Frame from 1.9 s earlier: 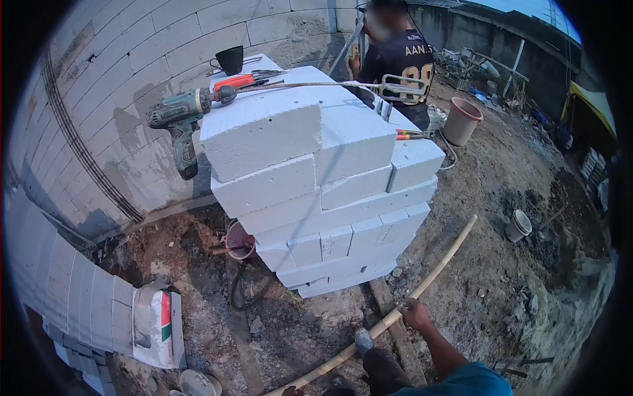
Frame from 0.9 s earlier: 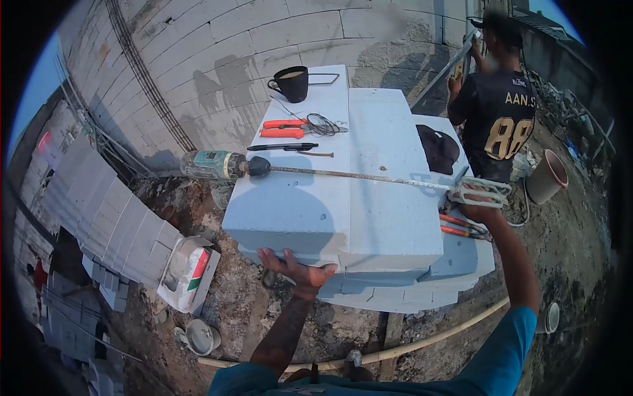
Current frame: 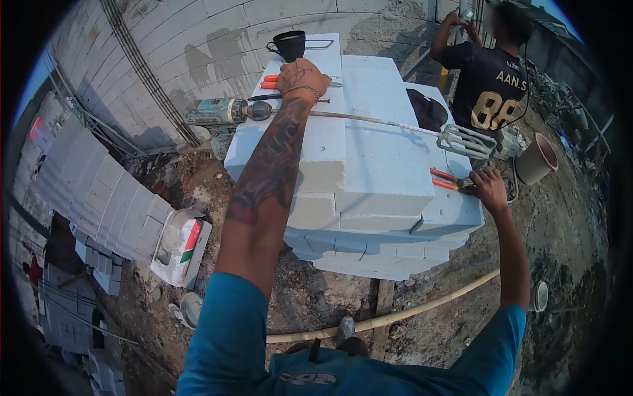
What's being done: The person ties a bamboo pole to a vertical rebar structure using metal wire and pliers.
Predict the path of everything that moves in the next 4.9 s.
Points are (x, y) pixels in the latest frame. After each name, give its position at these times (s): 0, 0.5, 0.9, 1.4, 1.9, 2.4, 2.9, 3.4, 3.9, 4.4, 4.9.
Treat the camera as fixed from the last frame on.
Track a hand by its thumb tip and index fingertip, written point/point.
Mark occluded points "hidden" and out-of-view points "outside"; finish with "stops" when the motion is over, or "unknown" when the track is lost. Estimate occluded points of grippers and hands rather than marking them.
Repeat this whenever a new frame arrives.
coil of metal tie wire: (329, 81) (329, 303) (319, 383) (327, 363) (364, 339) (379, 337) (381, 347) (375, 351) (372, 347) (378, 357) (380, 347)
dark steel pincer pliers: (467, 182) (486, 324) outside (372, 395) (390, 363) (393, 359) stops
left hand: (326, 77)/(305, 73) (312, 310)/(311, 297) (317, 384)/(322, 380) (324, 360)/(327, 358) (363, 338)/(365, 337) (383, 329)/(382, 331) (382, 342)/(384, 345) (369, 354)/(369, 354) (371, 342)/(372, 344) (367, 360)/(362, 362) (365, 343)/(366, 345)
right hand: (479, 183)/(475, 175) (475, 325)/(479, 322) (374, 390)/(373, 391) (373, 387)/(377, 384) (384, 352)/(392, 350) (384, 344)/(383, 342) (395, 354)/(394, 351) (406, 350)/(405, 347) (404, 354)/(404, 352) (406, 354)/(406, 349) (407, 351)/(408, 347)

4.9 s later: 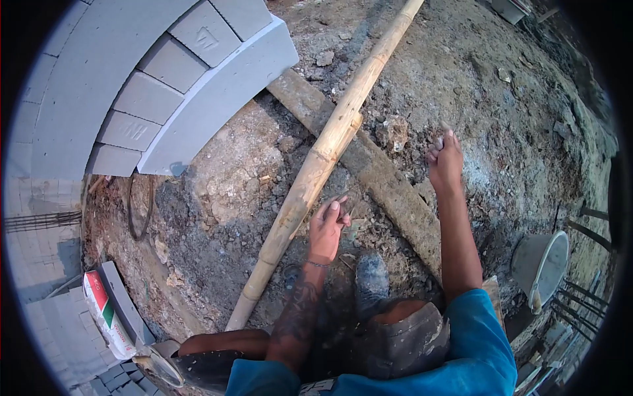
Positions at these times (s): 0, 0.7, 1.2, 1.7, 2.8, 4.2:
coil of metal tie wire: (381, 178) (405, 193) (373, 193) (357, 188) (340, 186) (333, 157)
left hand: (334, 205)/(345, 204) (377, 225)/(368, 236) (301, 136)/(310, 158) (315, 142)/(320, 151) (311, 147)/(317, 157) (310, 134)/(308, 134)
right hand: (450, 131)/(440, 122) (442, 140)/(437, 134) (389, 205)/(387, 204) (371, 198)/(372, 196) (351, 198)/(348, 192) (360, 165)/(359, 167)

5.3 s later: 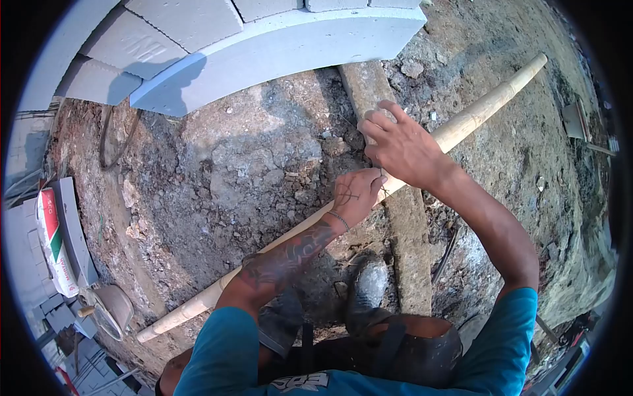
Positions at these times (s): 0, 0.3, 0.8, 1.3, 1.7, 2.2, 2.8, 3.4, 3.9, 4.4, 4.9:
coil of metal tie wire: (381, 172) (392, 173) (375, 171) (406, 210) (404, 212) (412, 199) (399, 185) (390, 181) (393, 170) (377, 164) (362, 182)
dark steel pincer pliers: (450, 254) (450, 254) (450, 254) (450, 254) (450, 254) (452, 247) (436, 247) (394, 227) (399, 225) (400, 222) (401, 217)
long bamboo pole: (390, 182) (390, 182) (390, 182) (390, 182) (379, 185) (396, 176) (375, 186) stops
left hand: (380, 180)/(377, 179) (384, 177)/(380, 180) (373, 168)/(368, 172) (391, 214)/(394, 206) (379, 194)/(382, 174) (388, 192)/(387, 191) (380, 199)/(378, 187) (371, 194)/(371, 190) (377, 187)/(375, 185) (375, 189)/(374, 188) (384, 204)/(380, 203)
right hand: (380, 158)/(382, 155) (392, 196)/(396, 187) (394, 200)/(400, 204) (385, 181)/(387, 179) (418, 180)/(414, 183) (443, 259)/(451, 258) (445, 260)/(445, 262) (414, 241)/(408, 241) (421, 231)/(416, 231) stops

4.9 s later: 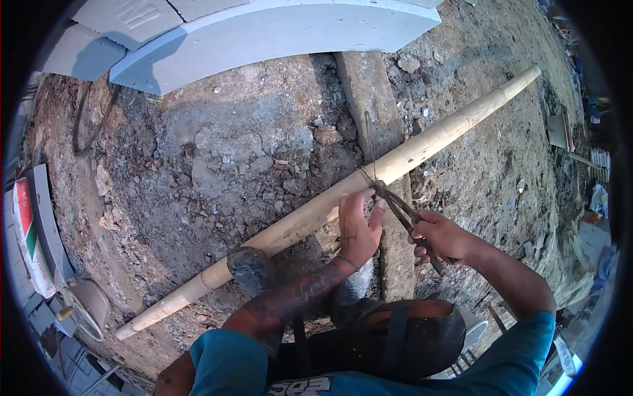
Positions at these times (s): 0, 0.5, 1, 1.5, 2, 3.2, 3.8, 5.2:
dark steel pincer pliers: (404, 214) (409, 205) (417, 201) (424, 193) (410, 225) (416, 199) (414, 235) (412, 228)
left hand: (384, 199)/(379, 198) (391, 171)/(403, 186) (400, 171)/(408, 183) (401, 169)/(408, 176) (397, 177)/(397, 197) (407, 178)/(416, 186) (405, 184)/(403, 201) (397, 179)/(407, 198)
right hand: (417, 231)/(415, 230) (430, 222)/(438, 215) (454, 216)/(456, 212) (444, 201)/(444, 194) (417, 245)/(424, 257) (445, 213)/(450, 204) (424, 246)/(424, 251) (424, 247)/(428, 244)

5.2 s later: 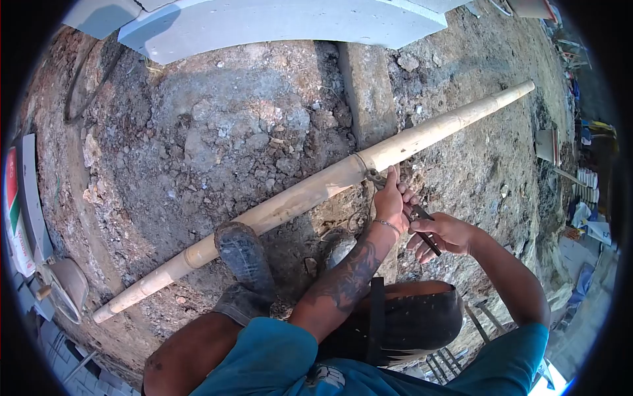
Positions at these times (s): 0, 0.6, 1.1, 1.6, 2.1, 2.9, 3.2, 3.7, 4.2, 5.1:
dark steel pincer pliers: (408, 208) (400, 210) (403, 211) (409, 202) (411, 212) (407, 223) stops
left hand: (390, 165)/(400, 184) (381, 182)/(398, 190) (399, 174)/(399, 191) (401, 171)/(400, 187) (416, 199)/(417, 205) (326, 215)/(313, 183) (297, 227)/(283, 193) (296, 224)/(284, 200) (288, 214)/(279, 201) (293, 222)/(278, 202)
right hand: (414, 231)/(417, 230) (411, 232)/(405, 235) (420, 233)/(423, 231) (426, 228)/(435, 220) (431, 233)/(434, 228) (407, 242)/(410, 237) (416, 227)/(424, 217) (414, 204)/(416, 200) (428, 196)/(428, 196) (302, 230)/(299, 232)

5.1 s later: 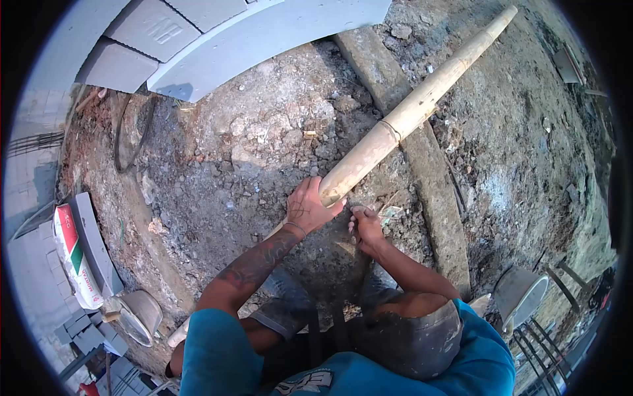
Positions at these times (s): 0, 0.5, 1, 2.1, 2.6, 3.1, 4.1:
left hand: (339, 197)/(322, 182) (318, 181)/(316, 180) (329, 188)/(319, 179) (323, 178)/(319, 182) (308, 169)/(302, 167) (329, 167)/(327, 163) (335, 176)/(331, 175)
right hand: (355, 209)/(353, 211) (334, 212)/(331, 214) (343, 204)/(340, 206) (344, 192)/(340, 195) (348, 210)/(351, 206) (348, 210)/(344, 206) (339, 218)/(342, 216)

